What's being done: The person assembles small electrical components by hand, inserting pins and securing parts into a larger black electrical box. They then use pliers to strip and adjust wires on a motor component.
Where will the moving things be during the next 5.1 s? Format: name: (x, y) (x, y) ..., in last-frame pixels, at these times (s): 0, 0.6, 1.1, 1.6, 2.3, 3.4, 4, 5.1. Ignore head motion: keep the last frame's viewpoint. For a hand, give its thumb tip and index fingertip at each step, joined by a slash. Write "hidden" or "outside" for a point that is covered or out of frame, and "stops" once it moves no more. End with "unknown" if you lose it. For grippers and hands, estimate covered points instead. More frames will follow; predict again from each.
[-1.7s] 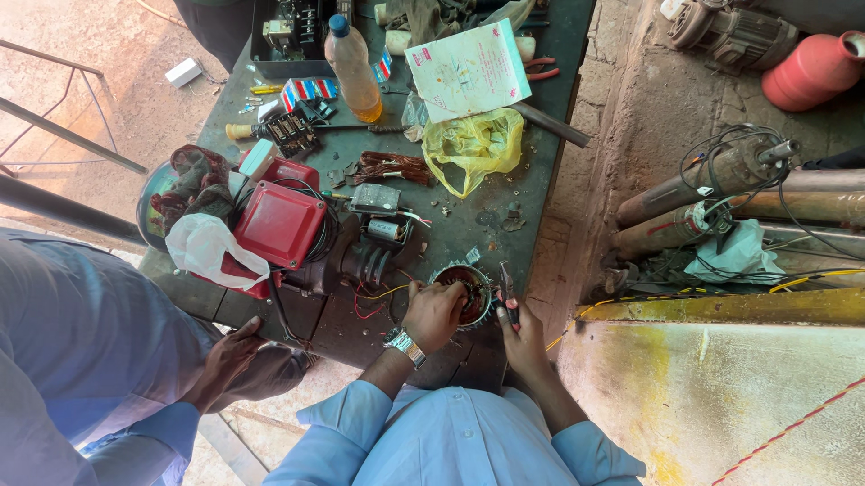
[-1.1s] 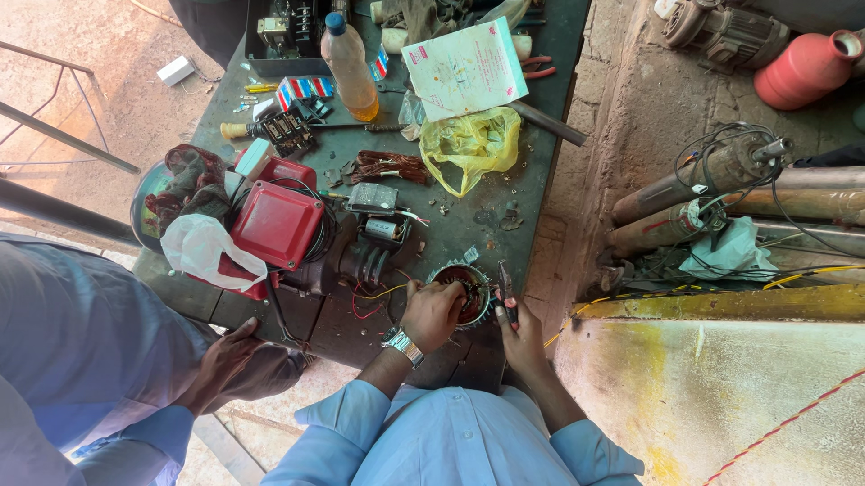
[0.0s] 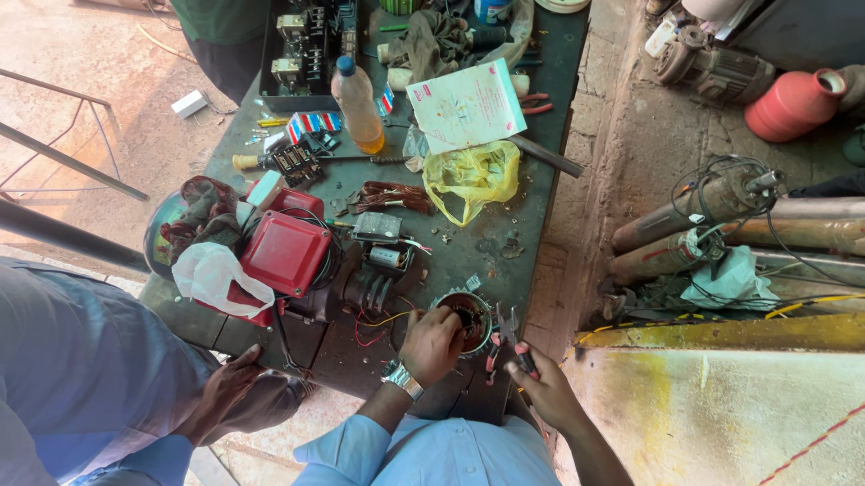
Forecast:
pliers with red and black handles: (510, 343) (502, 341) (495, 358) (484, 352) (482, 350) (478, 352) (482, 353) (511, 364)
left hand: (461, 332)/(455, 330) (459, 332)/(451, 327) (458, 332)/(453, 325) (457, 339)/(456, 331) (470, 361)/(455, 338) (468, 358)/(453, 341) (457, 331)/(447, 327) (483, 328)/(483, 323)
right hand: (510, 364)/(505, 351) (510, 367)/(497, 324) (497, 384)/(486, 370) (492, 376)/(479, 367) (489, 367)/(493, 371) (471, 379)/(479, 379) (469, 373)/(474, 374) (494, 374)/(500, 385)

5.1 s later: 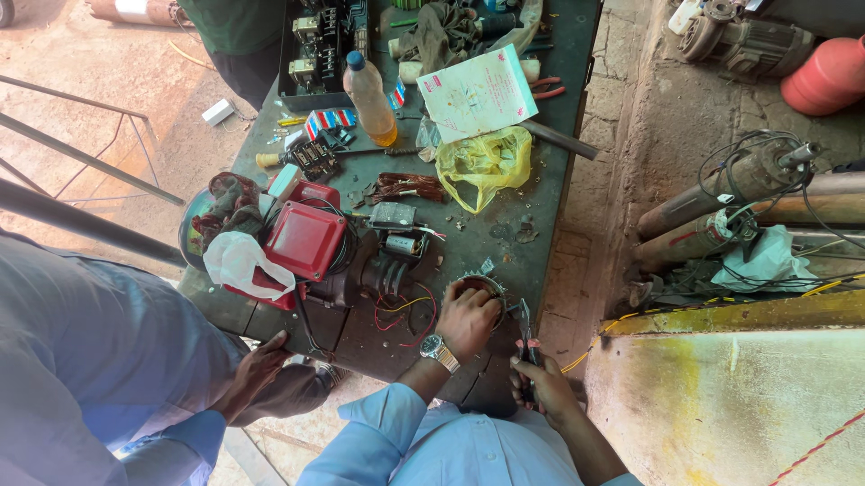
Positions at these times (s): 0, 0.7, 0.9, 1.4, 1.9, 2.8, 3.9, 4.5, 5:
pliers with red and black handles: (528, 346) (547, 338) (547, 337) (520, 338) (517, 352) (507, 352) (513, 343) (509, 334) (513, 326)
left hand: (499, 310)/(499, 305) (500, 309)/(492, 308) (486, 321)/(479, 317) (481, 316)/(479, 312) (480, 316)/(478, 312) (473, 312)/(476, 307) (477, 313)/(476, 309) (477, 306)/(474, 302) (480, 317)/(475, 309)
right hand: (512, 355)/(518, 366) (531, 359)/(533, 357) (538, 368)/(528, 347) (511, 367)/(503, 346) (516, 372)/(506, 355) (512, 379)/(504, 368) (523, 371)/(514, 366) (531, 363)/(506, 345) (539, 344)/(520, 344)

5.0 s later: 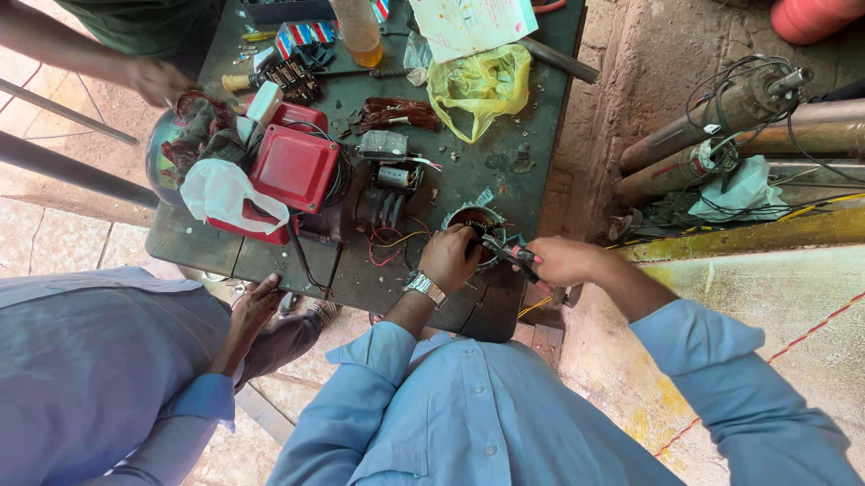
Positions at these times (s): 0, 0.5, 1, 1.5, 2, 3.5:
pliers with red and black handles: (511, 255) (499, 249) (494, 248) (486, 248) (493, 260) (493, 268)
right hand: (537, 271)/(518, 272) (525, 259)/(502, 261) (513, 266)/(507, 270) (504, 270)/(508, 282) (497, 286)/(505, 273) (489, 286)/(498, 279)

